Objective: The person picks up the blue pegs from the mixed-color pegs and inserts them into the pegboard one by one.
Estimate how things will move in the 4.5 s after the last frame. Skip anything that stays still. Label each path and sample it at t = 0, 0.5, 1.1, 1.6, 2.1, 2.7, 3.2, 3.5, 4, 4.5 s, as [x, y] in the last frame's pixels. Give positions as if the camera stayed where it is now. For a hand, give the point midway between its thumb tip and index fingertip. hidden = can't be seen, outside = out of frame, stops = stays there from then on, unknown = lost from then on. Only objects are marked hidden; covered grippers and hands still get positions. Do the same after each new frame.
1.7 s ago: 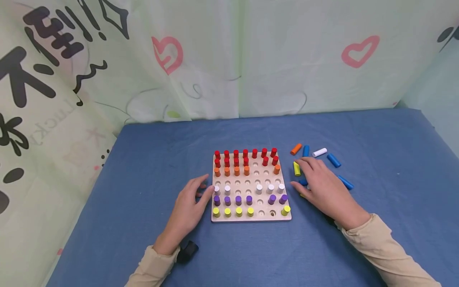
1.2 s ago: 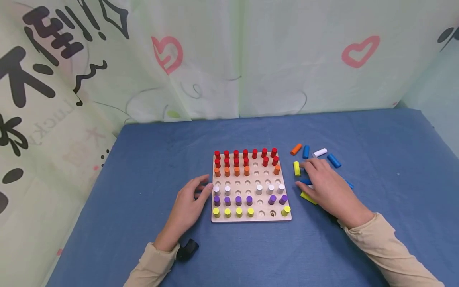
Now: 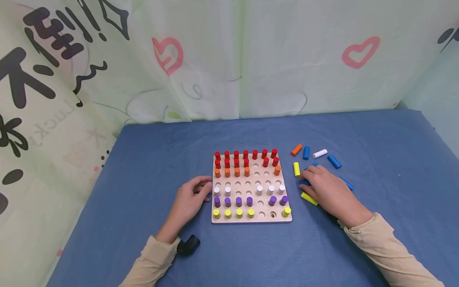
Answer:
blue cylindrical peg: [305, 183] [305, 182] [304, 180] [303, 177] [302, 174] [300, 172] [298, 170] [295, 170] [291, 170] [284, 171]
right hand: [304, 185] [304, 184] [303, 182] [303, 180] [301, 178] [299, 175] [296, 171] [295, 172] [290, 170] [285, 168]

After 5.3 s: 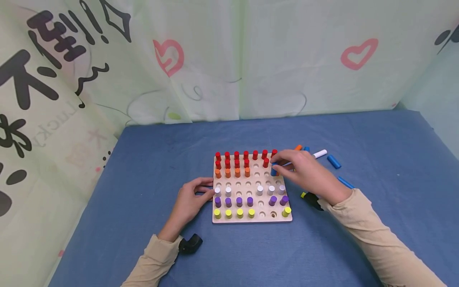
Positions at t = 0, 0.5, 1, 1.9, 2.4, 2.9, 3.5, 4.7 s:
blue cylindrical peg: [274, 170] [266, 170] [260, 170] [248, 170] [240, 171] [234, 174] [227, 176] [218, 181]
right hand: [277, 166] [270, 166] [264, 167] [252, 168] [244, 169] [239, 172] [231, 174] [223, 179]

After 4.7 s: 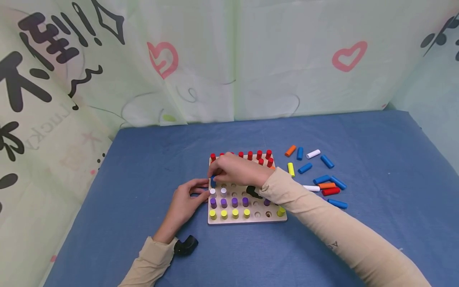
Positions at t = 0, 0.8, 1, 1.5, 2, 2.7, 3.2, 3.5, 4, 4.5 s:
right hand: [218, 180] [218, 182] [218, 183] [217, 183] [219, 180] [228, 173] [241, 169] [253, 168] [267, 167] [279, 167]

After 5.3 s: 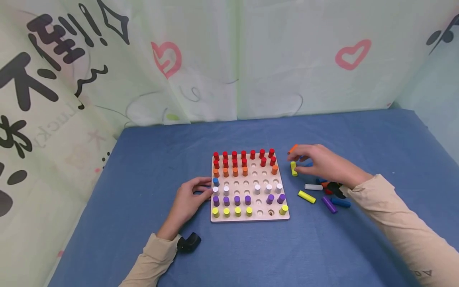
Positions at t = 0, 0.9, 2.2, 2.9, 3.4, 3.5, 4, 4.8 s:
blue cylindrical peg: [308, 167] [308, 167] [308, 166] [307, 165] [305, 164] [305, 163] [301, 162] [290, 160]
right hand: [296, 166] [305, 169] [309, 169] [308, 167] [307, 165] [306, 165] [304, 165] [294, 162]

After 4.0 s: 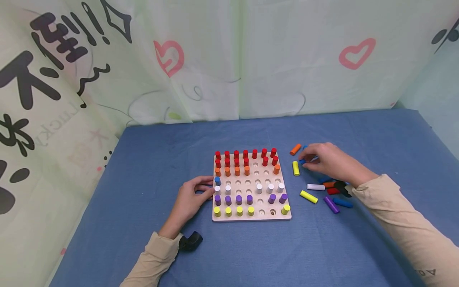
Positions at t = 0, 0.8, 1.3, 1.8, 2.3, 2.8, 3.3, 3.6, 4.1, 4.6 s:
blue cylindrical peg: [303, 162] [293, 159] [289, 159] [281, 160] [277, 158] [269, 161] [261, 163] [258, 165] [253, 167] [248, 169]
right hand: [306, 164] [296, 162] [292, 162] [285, 161] [281, 160] [273, 160] [266, 163] [263, 164] [259, 165] [253, 167]

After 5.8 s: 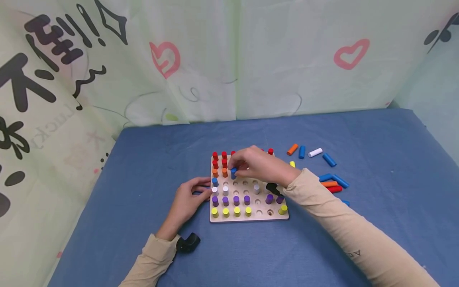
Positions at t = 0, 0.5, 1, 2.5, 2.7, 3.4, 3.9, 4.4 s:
blue cylindrical peg: [233, 174] [229, 176] [225, 179] stops
right hand: [238, 173] [234, 175] [230, 178] [230, 180] [231, 180] [246, 174] [259, 172] [269, 169]

